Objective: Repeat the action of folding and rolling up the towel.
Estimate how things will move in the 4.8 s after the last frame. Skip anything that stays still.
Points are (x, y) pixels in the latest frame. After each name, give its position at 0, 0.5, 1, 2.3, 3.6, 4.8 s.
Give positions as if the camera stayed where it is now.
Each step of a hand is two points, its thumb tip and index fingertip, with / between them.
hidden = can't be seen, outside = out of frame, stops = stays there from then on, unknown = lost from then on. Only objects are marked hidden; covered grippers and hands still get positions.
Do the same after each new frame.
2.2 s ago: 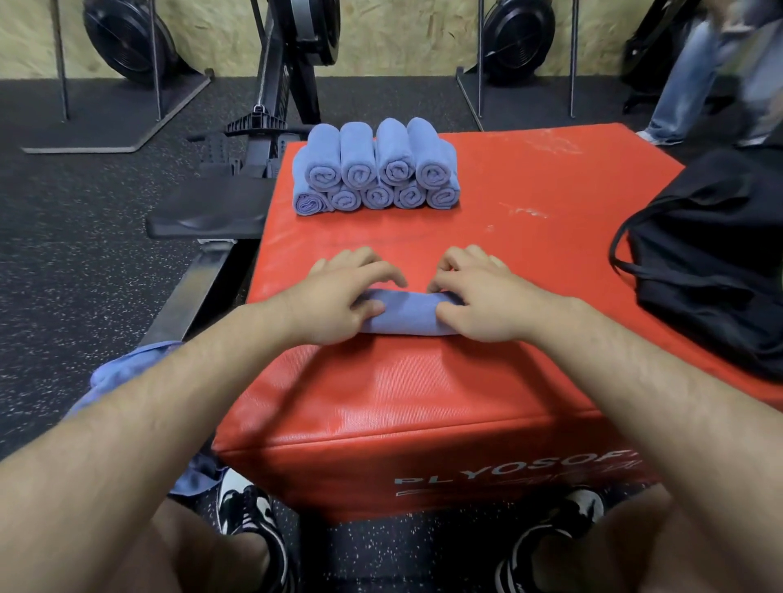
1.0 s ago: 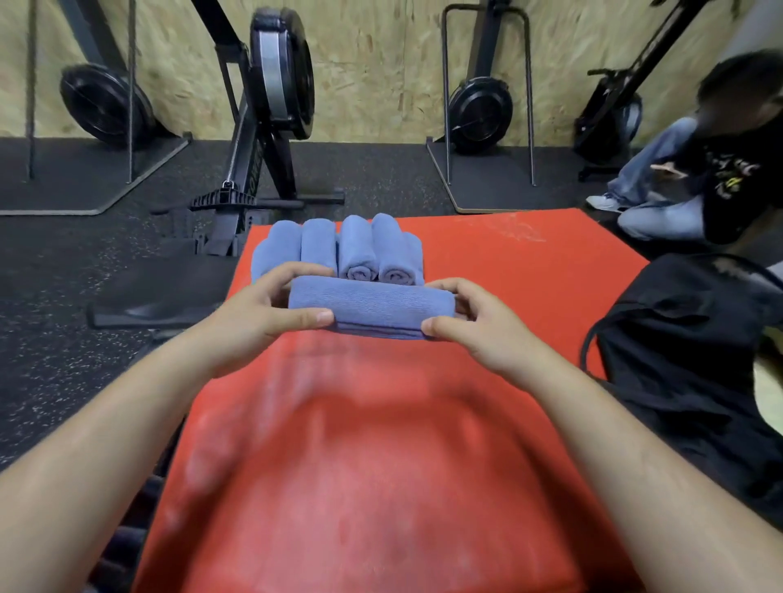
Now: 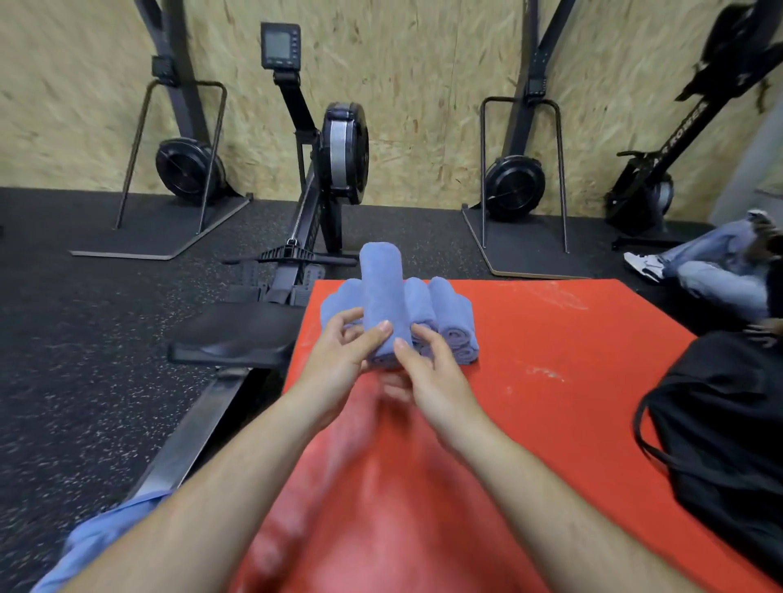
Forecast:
blue towel: (384, 300) (377, 260) (366, 289) stops
blue towel: (104, 534) (104, 534) (104, 534) outside (423, 465) (434, 500)
left hand: (392, 326)/(375, 313) (366, 296)/(364, 279) (343, 329)/(349, 308) outside/(74, 547) (394, 387)/(373, 384) (466, 430)/(471, 401)
right hand: (393, 346)/(399, 332) (373, 288)/(382, 282) (365, 305)/(385, 301) (87, 544)/(101, 538) (463, 352)/(458, 364) (471, 422)/(474, 425)

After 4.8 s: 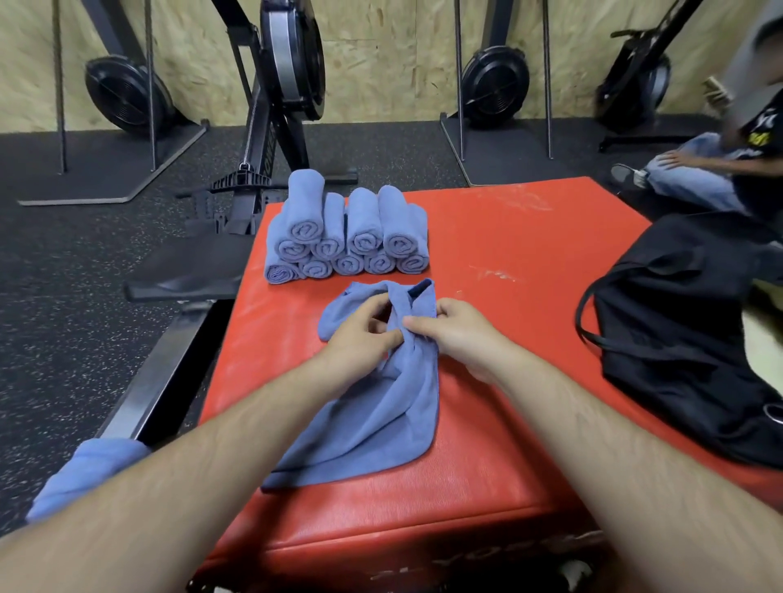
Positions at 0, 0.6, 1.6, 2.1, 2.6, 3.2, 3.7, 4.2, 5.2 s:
blue towel: (379, 397) (364, 365) (274, 264) (162, 234) (239, 425) (287, 272) (330, 416) (339, 414) (357, 432)
left hand: (402, 332)/(408, 304) (320, 276)/(320, 273) (97, 42)/(98, 15) outside (35, 17)/(29, 49) (160, 202)/(160, 201) (238, 394)/(232, 408) (312, 427)/(306, 379) (297, 351)/(288, 346)
right hand: (407, 323)/(411, 326) (442, 282)/(432, 285) (486, 45)/(468, 44) outside (554, 25)/(542, 43) (495, 207)/(484, 206) (476, 393)/(476, 410) (403, 426)/(408, 382) (415, 353)/(423, 340)

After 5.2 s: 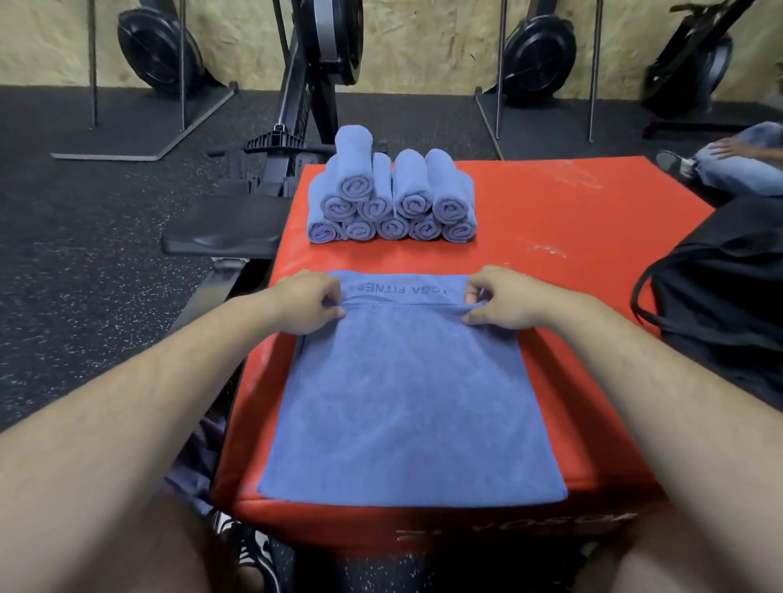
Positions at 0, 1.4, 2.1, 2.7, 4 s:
blue towel: (407, 391) (408, 356) (408, 346) (430, 190) (413, 335)
left hand: (340, 310)/(332, 305) (332, 251)/(323, 250) (305, 223)/(307, 227) (298, 168)/(303, 170) (323, 287)/(321, 292)
right hand: (464, 321)/(472, 307) (492, 261)/(498, 259) (531, 240)/(523, 241) (586, 185)/(579, 177) (504, 298)/(497, 299)

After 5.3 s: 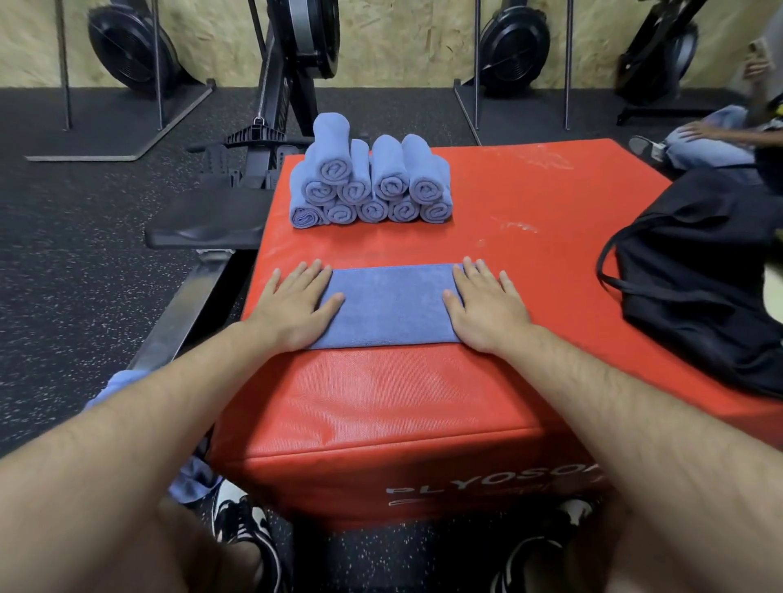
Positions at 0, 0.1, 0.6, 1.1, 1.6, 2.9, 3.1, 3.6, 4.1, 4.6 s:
left hand: (337, 296)/(328, 267) (350, 292)/(351, 268) (372, 301)/(372, 288) (371, 342)/(364, 328) (351, 399)/(346, 370) (355, 361)/(358, 354) (352, 363)/(358, 347) (347, 340)/(358, 336) (354, 352)/(363, 328) (348, 330)/(360, 329)
right hand: (450, 291)/(460, 266) (436, 287)/(444, 265) (375, 312)/(394, 301) (407, 335)/(400, 330) (424, 380)/(416, 365) (437, 369)/(428, 356) (440, 359)/(426, 349) (442, 339)/(423, 336) (440, 350)/(424, 330) (449, 331)/(427, 330)

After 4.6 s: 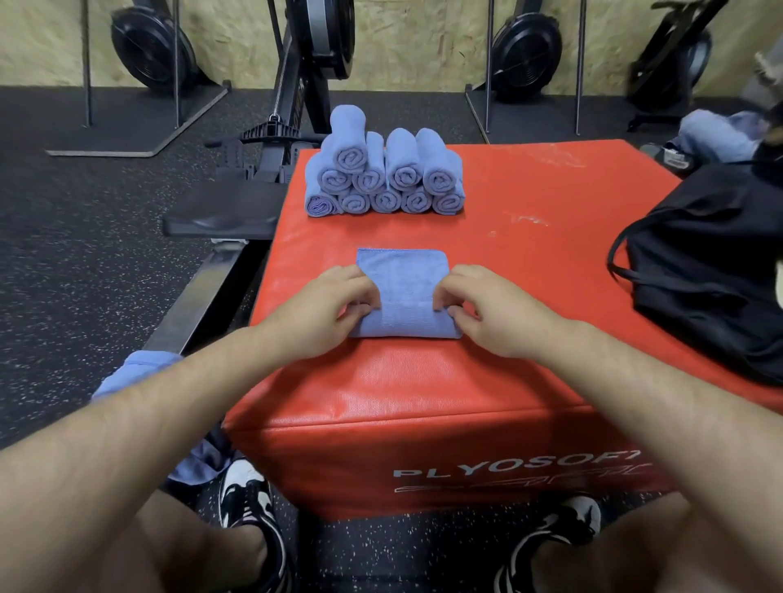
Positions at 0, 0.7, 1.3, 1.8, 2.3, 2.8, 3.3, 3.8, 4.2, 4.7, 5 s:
blue towel: (405, 296) (406, 305) (406, 303) (410, 283) (412, 240) (413, 173) (408, 167) (392, 138) (397, 102) (387, 128) (384, 123)
left hand: (362, 309)/(374, 308) (371, 310)/(371, 308) (386, 315)/(384, 286) (397, 280)/(399, 259) (403, 255)/(403, 221) (385, 164)/(381, 151) (385, 159)/(370, 159) (392, 154)/(375, 132) (388, 123)/(378, 110) (378, 148)/(382, 135) (363, 157)/(369, 134)
right hand: (461, 312)/(439, 311) (455, 318)/(439, 305) (439, 315)/(429, 284) (437, 267)/(420, 263) (430, 251)/(433, 220) (451, 183)/(450, 161) (436, 199)/(431, 155) (411, 164)/(419, 133) (394, 125)/(404, 115) (394, 144)/(395, 152) (385, 139)/(395, 135)

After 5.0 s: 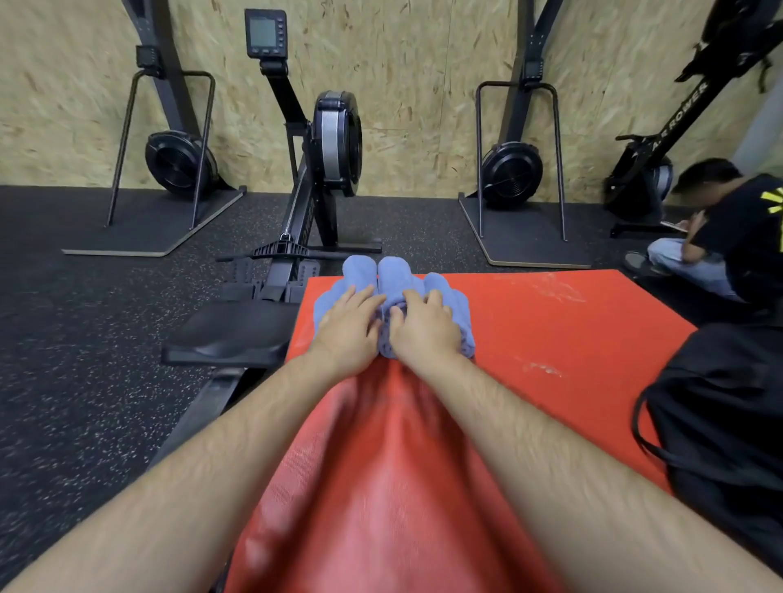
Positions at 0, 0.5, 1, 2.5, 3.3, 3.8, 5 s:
blue towel: (93, 560) (93, 560) outside outside (179, 446) (379, 358) (411, 412)
left hand: (375, 322)/(381, 298) (227, 456)/(231, 433) (91, 580)/(104, 538) (69, 546)/(58, 555) (143, 359)/(162, 339) (298, 307)/(303, 319) (309, 340)/(305, 341)
right hand: (398, 309)/(406, 299) (247, 466)/(248, 447) (130, 551)/(134, 529) (111, 520)/(124, 518) (166, 366)/(170, 350) (412, 274)/(416, 269) (511, 368)/(508, 342)

